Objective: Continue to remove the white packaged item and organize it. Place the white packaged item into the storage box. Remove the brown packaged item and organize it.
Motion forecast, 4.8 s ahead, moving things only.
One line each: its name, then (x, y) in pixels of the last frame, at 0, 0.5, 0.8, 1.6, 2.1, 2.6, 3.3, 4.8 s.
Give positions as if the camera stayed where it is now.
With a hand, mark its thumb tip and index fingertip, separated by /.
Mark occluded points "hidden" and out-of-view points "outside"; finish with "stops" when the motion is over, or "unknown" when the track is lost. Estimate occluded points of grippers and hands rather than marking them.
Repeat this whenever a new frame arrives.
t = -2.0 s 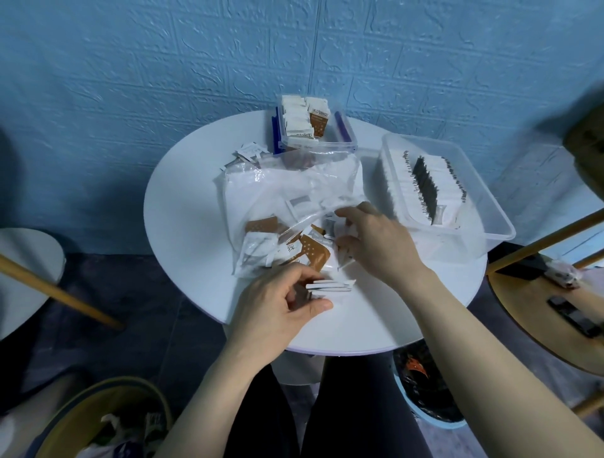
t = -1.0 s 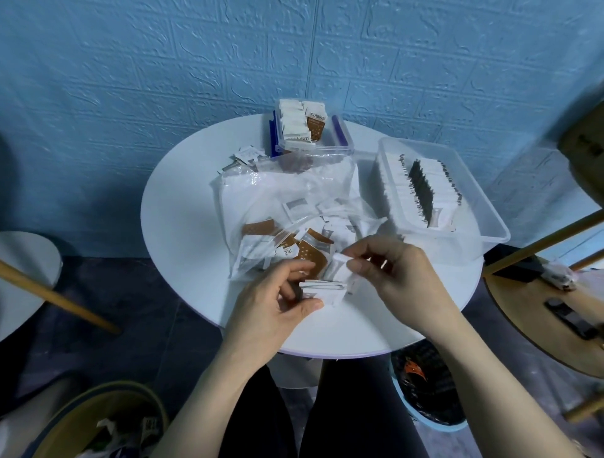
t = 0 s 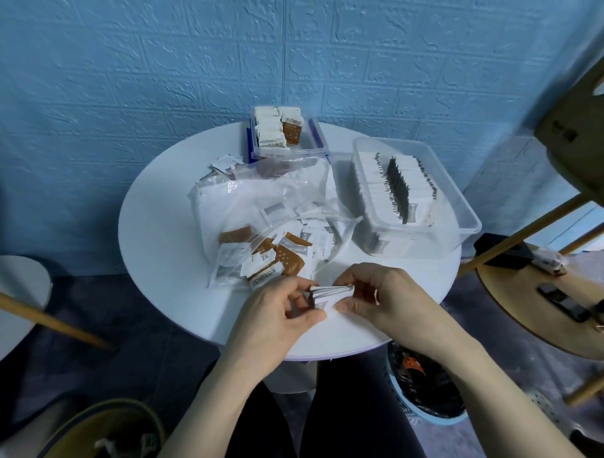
stack of white packets: (330, 296) (331, 292) (362, 283) (426, 214) (422, 223) (420, 225) (423, 216) (423, 216)
left hand: (325, 315)/(320, 289) (331, 308)/(322, 290) (358, 301)/(348, 287) (399, 265)/(400, 214) (396, 264)/(401, 214) (397, 263)/(402, 214) (280, 270)/(290, 259) (241, 259)/(233, 229)
right hand: (335, 302)/(335, 291) (325, 299)/(317, 279) (357, 290)/(344, 269) (420, 214)/(411, 199) (411, 221)/(395, 217) (402, 216)/(391, 212) (416, 202)/(407, 195) (257, 257)/(253, 235)

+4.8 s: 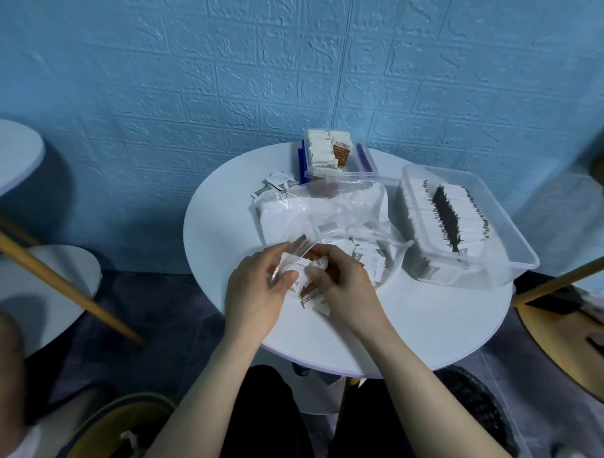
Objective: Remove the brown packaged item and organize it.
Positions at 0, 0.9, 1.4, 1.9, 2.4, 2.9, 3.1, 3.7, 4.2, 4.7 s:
stack of brown packets: (316, 269) (347, 298) (354, 312) (351, 311) (352, 314) (354, 318) (307, 314) (317, 307) (321, 307) (326, 304)
left hand: (293, 270)/(288, 241) (346, 301)/(349, 278) (351, 316)/(359, 285) (360, 314)/(353, 297) (362, 324)/(362, 305) (359, 331)/(350, 308) (321, 329)/(313, 304) (330, 322)/(322, 298) (326, 322)/(324, 285) (330, 319)/(321, 291)
right hand: (310, 269)/(307, 248) (366, 306)/(367, 262) (378, 308)/(383, 264) (389, 307)/(391, 309) (402, 294)/(407, 298) (384, 300)/(370, 310) (368, 275)/(363, 273) (344, 272)/(351, 269) (343, 292)/(332, 292) (351, 293)/(348, 284)

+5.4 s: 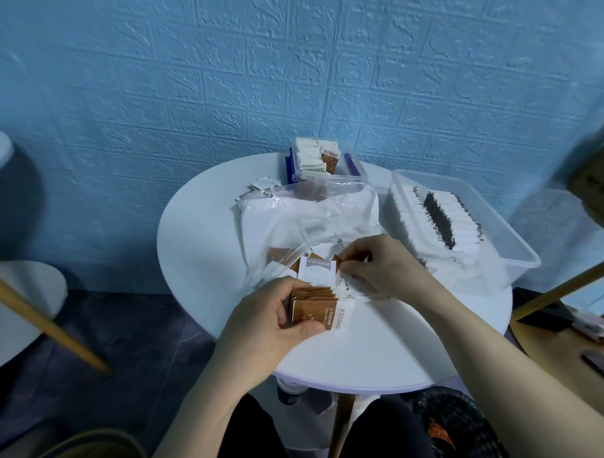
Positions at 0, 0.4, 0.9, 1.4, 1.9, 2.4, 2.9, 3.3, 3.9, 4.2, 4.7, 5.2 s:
stack of brown packets: (319, 310) (319, 309) (319, 310) (319, 306) (317, 303) (317, 304) (317, 305) (318, 305) (317, 314) (316, 313) (298, 307) (287, 310)
left hand: (322, 324)/(313, 293) (323, 325)/(314, 293) (321, 327)/(312, 273) (319, 324)/(305, 288) (320, 325)/(312, 272) (322, 327)/(313, 278) (320, 327)/(312, 280) (323, 326)/(313, 275) (327, 333)/(311, 269) (323, 333)/(313, 270) (311, 335)/(301, 288) (298, 336)/(288, 293)
right hand: (343, 264)/(338, 265) (360, 229)/(355, 232) (353, 264)/(348, 260) (349, 294)/(351, 294) (348, 269)/(339, 270) (343, 286)/(339, 278) (335, 276)/(337, 276) (370, 232)/(369, 235) (332, 279)/(337, 279) (327, 284)/(329, 286) (333, 267)/(327, 270) (283, 262)/(281, 254)

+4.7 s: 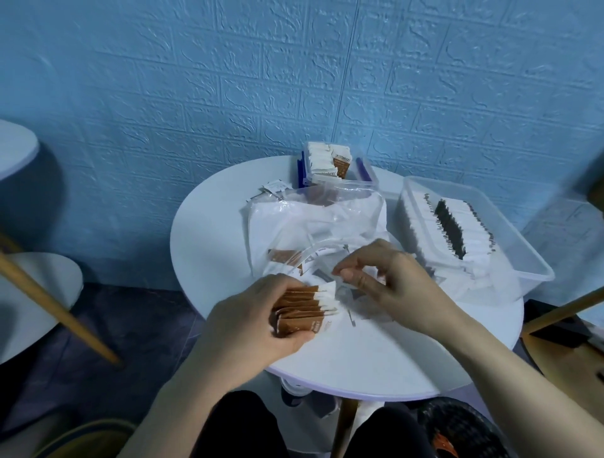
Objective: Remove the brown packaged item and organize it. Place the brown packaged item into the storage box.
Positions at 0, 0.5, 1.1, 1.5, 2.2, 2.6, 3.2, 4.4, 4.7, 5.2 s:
stack of brown packets: (305, 310) (292, 312) (300, 312) (329, 317) (333, 311) (333, 311) (332, 300) (349, 233) (374, 133) (346, 165)
left hand: (317, 338)/(308, 291) (303, 338)/(296, 296) (311, 339)/(303, 296) (343, 349)/(331, 269) (335, 341)/(329, 289) (327, 336)/(325, 288) (337, 337)/(330, 288) (353, 276)/(336, 234) (341, 184)/(326, 153) (332, 182)/(327, 155)
right hand: (341, 271)/(334, 274) (291, 265)/(290, 256) (340, 234)/(336, 236) (344, 276)/(336, 269) (335, 354)/(340, 308) (328, 345)/(337, 306) (345, 332)/(350, 291) (352, 271)/(343, 232) (374, 156)/(380, 134) (345, 176)/(344, 155)

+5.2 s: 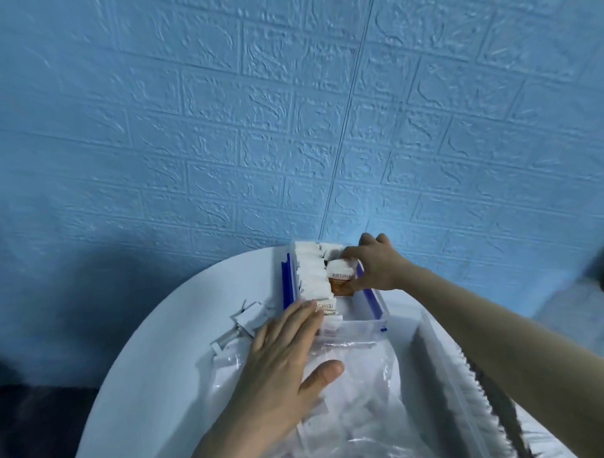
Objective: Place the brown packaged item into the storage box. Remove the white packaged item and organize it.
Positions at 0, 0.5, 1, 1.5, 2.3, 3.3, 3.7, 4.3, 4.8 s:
clear plastic bag: (335, 401) (335, 401) (335, 401) (335, 401) (335, 401) (335, 401) (335, 401) outside (306, 429)
left hand: (336, 364)/(325, 298) (335, 367)/(325, 303) (334, 367)/(325, 303) (336, 369)/(324, 302) (336, 371)/(325, 303) (339, 366)/(327, 298) (267, 339)/(252, 308) (239, 405)/(219, 415) (211, 398)/(226, 357)
right hand: (342, 288)/(338, 256) (336, 290)/(327, 255) (340, 278)/(337, 254) (333, 287)/(342, 233) (341, 283)/(341, 245) (335, 284)/(334, 231) outside/(376, 368) outside outside

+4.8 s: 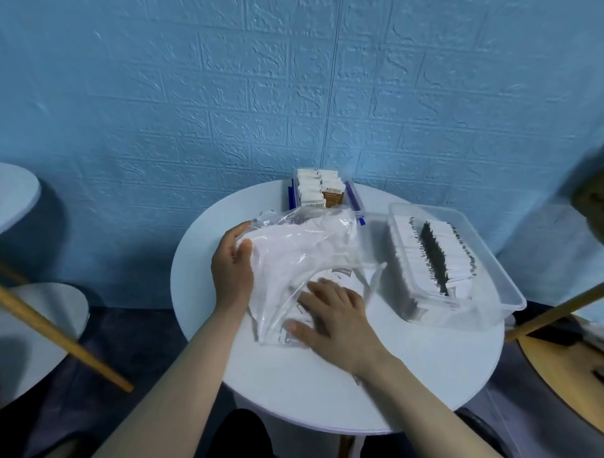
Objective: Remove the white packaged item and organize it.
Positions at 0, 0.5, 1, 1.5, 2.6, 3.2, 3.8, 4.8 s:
clear plastic bag: (302, 264) (303, 270) (295, 274) (283, 266) (251, 275) (234, 259) (238, 266) (238, 266)
pile of loose white packets: (335, 302) (337, 311) (342, 309) (358, 352) (383, 340) (353, 321) (360, 318) (360, 318)
white packet: hidden hidden hidden hidden hidden (323, 307) (328, 313) (323, 320)
left hand: (244, 246)/(250, 223) (241, 250)/(244, 227) (228, 250)/(223, 226) (305, 310)/(298, 267) (283, 319)/(266, 279) (273, 279)/(265, 258) (331, 321)/(334, 309) (316, 318)/(308, 288)
right hand: (289, 322)/(292, 296) (276, 340)/(267, 309) (327, 325)/(322, 310) (306, 294)/(311, 273) (312, 343)/(303, 326) (380, 326)/(375, 302) (383, 350)/(399, 326) (355, 362)/(369, 329)

